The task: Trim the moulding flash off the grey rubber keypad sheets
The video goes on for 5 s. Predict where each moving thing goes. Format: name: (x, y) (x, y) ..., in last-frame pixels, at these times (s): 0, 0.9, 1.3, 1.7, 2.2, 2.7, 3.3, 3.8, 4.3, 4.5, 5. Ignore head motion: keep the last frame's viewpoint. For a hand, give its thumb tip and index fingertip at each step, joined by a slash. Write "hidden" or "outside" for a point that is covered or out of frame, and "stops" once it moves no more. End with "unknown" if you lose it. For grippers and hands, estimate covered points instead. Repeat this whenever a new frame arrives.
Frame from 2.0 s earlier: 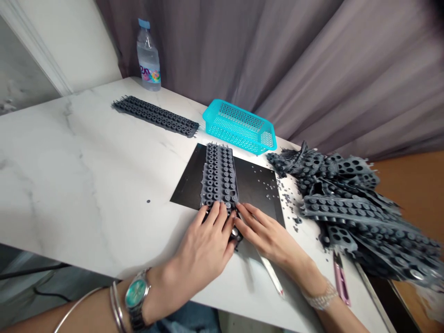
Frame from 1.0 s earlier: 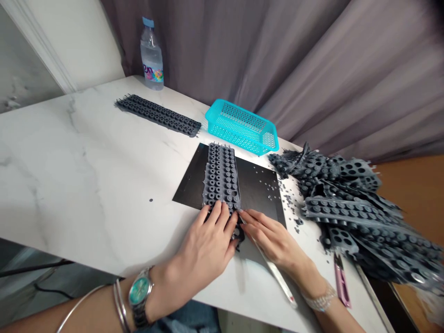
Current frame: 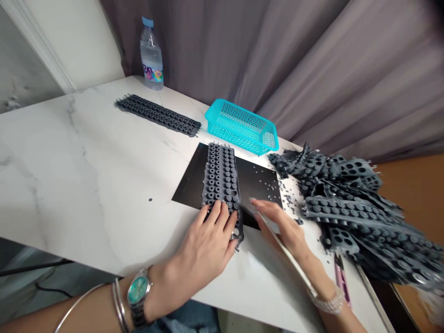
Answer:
white craft knife: (286, 253) (272, 261) (266, 260) (279, 247) (280, 267) (287, 256) (278, 261) (274, 261) (266, 263) (273, 250) (279, 260)
left hand: (236, 237)/(236, 212) (236, 238)/(235, 211) (236, 237)/(234, 212) (236, 238)/(235, 213) (235, 213)/(246, 212) (180, 175)/(180, 150) (237, 232)/(237, 213) stops
right hand: (261, 217)/(254, 204) (248, 228)/(238, 222) (243, 228)/(236, 216) (251, 215)/(246, 203) (258, 231)/(241, 221) (258, 218)/(252, 206) (244, 222)/(241, 219) (244, 223)/(239, 219) (246, 224)/(236, 218) (255, 213)/(248, 209) (246, 222)/(241, 219)

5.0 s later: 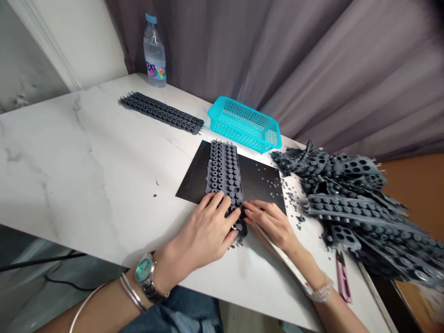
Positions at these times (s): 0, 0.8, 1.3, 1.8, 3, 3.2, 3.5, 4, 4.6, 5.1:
grey rubber keypad sheet: (224, 185) (224, 185) (225, 185) (225, 183) (241, 176) stops
white craft knife: (281, 255) (269, 253) (277, 245) (308, 232) (289, 230) (289, 229) (284, 233) (287, 234) (284, 233) (285, 230)
left hand: (238, 228)/(240, 210) (238, 227)/(238, 211) (237, 227)/(239, 209) (245, 222)/(246, 208) (253, 207)/(258, 196) stops
right hand: (249, 218)/(244, 215) (249, 222)/(238, 215) (253, 211)/(247, 207) (274, 201)/(273, 197) (267, 202)/(263, 198) (265, 203)/(261, 199) (263, 204)/(259, 199) (266, 203)/(262, 199) (263, 205)/(259, 201) (268, 200)/(262, 197)

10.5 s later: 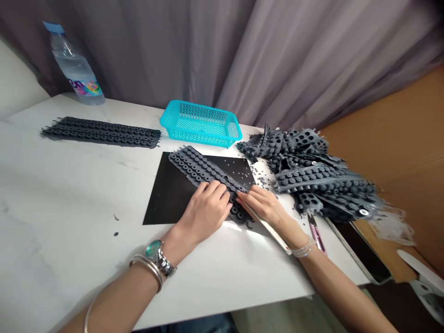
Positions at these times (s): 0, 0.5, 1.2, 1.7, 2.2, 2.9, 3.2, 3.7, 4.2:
white craft knife: (266, 226) (263, 222) (263, 224) (276, 209) (273, 202) (282, 195) (268, 203) (286, 222) (265, 219)
left hand: (232, 202)/(230, 195) (234, 206)/(232, 198) (234, 206)/(232, 195) (234, 206)/(232, 196) (233, 198)/(232, 198) (232, 191)/(236, 195) (229, 191)/(234, 195) (234, 194)/(235, 189) (235, 205)/(231, 198)
right hand: (241, 199)/(237, 197) (237, 198)/(233, 195) (239, 197)/(231, 192) (250, 187)/(243, 177) (238, 197)/(236, 197) (376, 175)/(297, 175) (291, 180)/(269, 185) (248, 200)/(244, 198) (238, 198)/(234, 196)

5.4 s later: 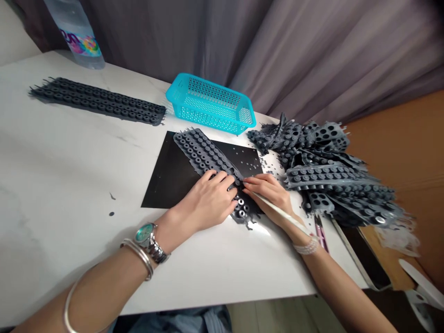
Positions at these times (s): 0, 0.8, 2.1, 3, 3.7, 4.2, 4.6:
white craft knife: (279, 211) (272, 222) (270, 225) (266, 225) (298, 188) (310, 190) (295, 217)
left hand: (238, 199)/(234, 194) (237, 200)/(234, 193) (235, 199)/(234, 191) (234, 199)/(233, 192) (233, 198)/(235, 190) (233, 189)/(231, 189) (236, 191)/(235, 196)
right hand: (248, 192)/(242, 188) (247, 198)/(237, 192) (246, 196)/(236, 190) (245, 196)/(234, 191) (265, 170)/(263, 170) (324, 174)/(272, 172) (246, 203)/(242, 195)

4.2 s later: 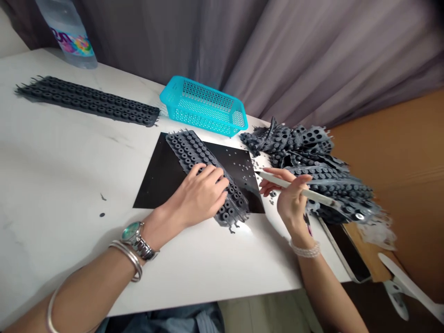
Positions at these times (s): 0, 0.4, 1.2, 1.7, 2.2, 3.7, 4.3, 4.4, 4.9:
white craft knife: (296, 189) (282, 215) (281, 201) (268, 222) (258, 222) (257, 214) (250, 216) (249, 213) (279, 193)
left hand: (225, 189)/(223, 189) (228, 190)/(227, 196) (231, 199)/(231, 189) (231, 200)/(228, 191) (231, 200)/(228, 192) (227, 203)/(225, 188) stops
right hand: (308, 174)/(262, 172) (238, 203)/(234, 194) (256, 176)/(256, 163) (241, 198)/(233, 189) (238, 199)/(228, 187) (234, 195)/(226, 185) (230, 192)/(222, 185) (230, 191)/(221, 185) (251, 177)/(247, 173)

